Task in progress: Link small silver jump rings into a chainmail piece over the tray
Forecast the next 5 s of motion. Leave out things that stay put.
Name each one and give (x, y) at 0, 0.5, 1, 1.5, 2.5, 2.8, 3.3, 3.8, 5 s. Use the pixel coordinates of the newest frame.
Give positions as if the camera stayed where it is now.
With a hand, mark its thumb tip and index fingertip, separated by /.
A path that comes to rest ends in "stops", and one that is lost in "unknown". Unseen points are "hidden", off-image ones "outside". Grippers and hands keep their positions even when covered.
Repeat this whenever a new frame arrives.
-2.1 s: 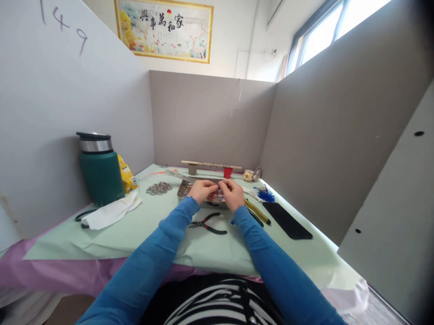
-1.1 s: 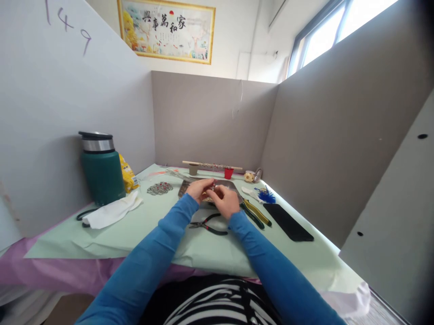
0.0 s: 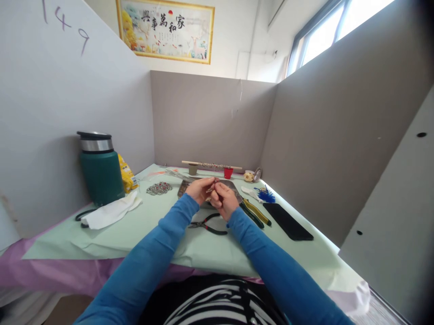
left hand: (216, 177)/(218, 180) (210, 176)/(209, 178) (211, 179)/(210, 181) (211, 180)/(210, 182) (219, 190)/(217, 192) (218, 190)/(217, 192) (220, 191)/(218, 194) stops

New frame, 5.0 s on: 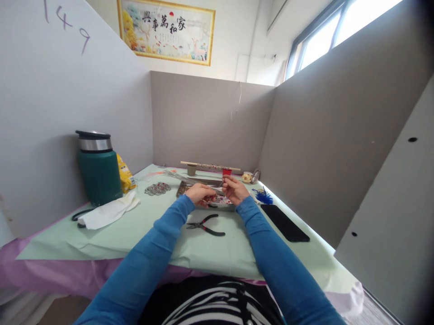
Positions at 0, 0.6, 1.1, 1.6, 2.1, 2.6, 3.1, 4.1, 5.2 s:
small silver chainmail piece: (216, 190) (216, 189) (217, 189) (211, 183) (211, 184) (213, 185) (213, 183) (218, 185) (219, 186)
left hand: (220, 193)/(217, 197) (219, 189)/(217, 192) (218, 188)/(217, 191) (209, 181)/(211, 184) (210, 181)/(212, 183) (213, 185)/(214, 189) (214, 182)/(215, 187) (221, 187)/(220, 193) (223, 190)/(220, 197)
right hand: (224, 179)/(225, 176) (223, 178)/(220, 180) (221, 180)/(220, 181) (214, 183)/(214, 184) (214, 183)/(214, 183) (215, 182)/(214, 185) (216, 181)/(214, 181) (220, 183)/(221, 186) (219, 181)/(216, 183)

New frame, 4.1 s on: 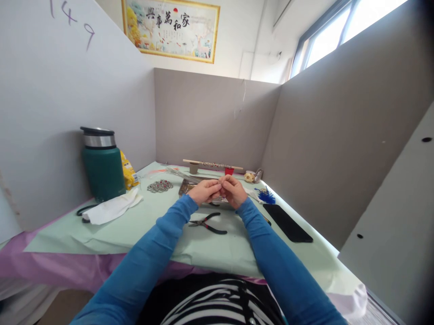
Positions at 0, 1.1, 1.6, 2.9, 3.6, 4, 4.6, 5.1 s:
small silver chainmail piece: (221, 183) (222, 185) (218, 180) (213, 180) stops
left hand: (225, 185)/(223, 192) (227, 188)/(223, 195) (219, 177)/(217, 185) (213, 175)/(215, 177) (214, 177)/(215, 178) (216, 177)/(217, 178) (210, 174)/(211, 176) (210, 175)/(211, 176)
right hand: (223, 182)/(224, 184) (223, 180)/(219, 182) (223, 177)/(221, 179) (210, 185)/(213, 187) (214, 180)/(215, 185) (216, 179)/(217, 186) (212, 182)/(212, 186) (214, 182)/(215, 189)

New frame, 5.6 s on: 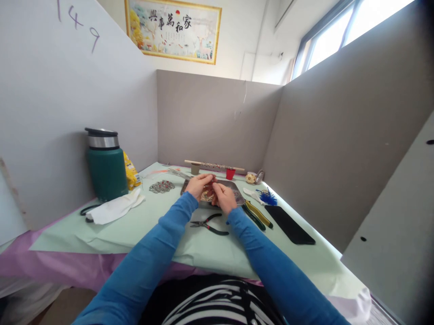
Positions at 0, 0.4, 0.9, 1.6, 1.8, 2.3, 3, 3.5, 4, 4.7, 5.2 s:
left hand: (215, 175)/(215, 177) (219, 180)/(220, 184) (219, 182)/(218, 185) (220, 183)/(222, 182) (216, 180)/(216, 178) (219, 181)/(215, 182) (217, 181)/(217, 181) (217, 180)/(216, 181) (218, 178)/(217, 179) (221, 181)/(219, 183) (214, 174)/(216, 179)
right hand: (214, 184)/(212, 193) (222, 180)/(220, 182) (221, 181)/(219, 183) (224, 177)/(221, 177) (221, 180)/(218, 179) (221, 181)/(219, 183) (218, 183)/(215, 188) (218, 181)/(218, 187) (217, 182)/(214, 187) (221, 181)/(220, 182) (212, 187)/(214, 191)

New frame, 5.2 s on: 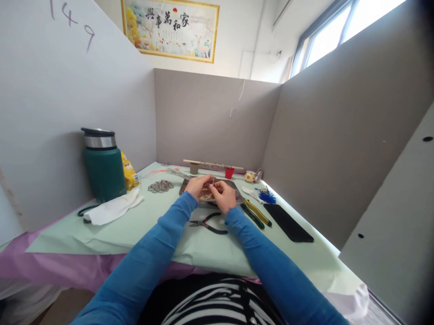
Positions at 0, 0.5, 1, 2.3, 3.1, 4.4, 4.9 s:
small silver chainmail piece: (212, 181) (210, 182) (210, 183) (216, 183) (219, 184) (220, 189) (220, 189)
left hand: (212, 174)/(215, 178) (214, 178)/(212, 181) (212, 178)/(210, 180) (213, 182)/(217, 181) (214, 183)/(219, 185) (220, 190)/(223, 194) (221, 190)/(223, 193)
right hand: (211, 186)/(213, 190) (221, 185)/(221, 189) (215, 203)/(212, 202) (223, 184)/(222, 184) (221, 182)/(219, 182) (225, 178)/(222, 176) (225, 178)/(223, 176)

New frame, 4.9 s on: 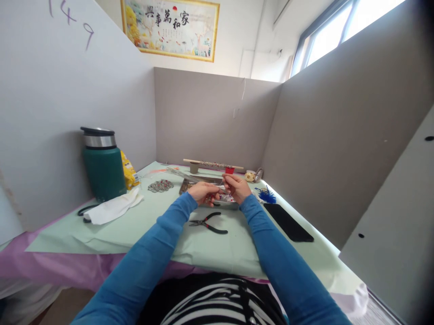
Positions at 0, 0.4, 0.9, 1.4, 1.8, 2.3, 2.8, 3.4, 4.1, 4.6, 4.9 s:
left hand: (221, 190)/(223, 193) (221, 190)/(223, 193) (221, 189)/(222, 193) (222, 190)/(223, 184) (221, 185)/(221, 189) (217, 180)/(216, 185) (225, 188)/(223, 194) (222, 185)/(221, 192) (219, 188)/(217, 195) (223, 183)/(221, 191) (225, 185)/(223, 192)
right hand: (225, 177)/(223, 176) (226, 178)/(223, 176) (226, 180)/(223, 178) (224, 179)/(222, 180) (222, 179)/(221, 180) (218, 183)/(215, 179) (221, 184)/(223, 185) (222, 183)/(221, 183) (218, 182)/(221, 185) (225, 177)/(220, 178) (222, 179)/(223, 182)

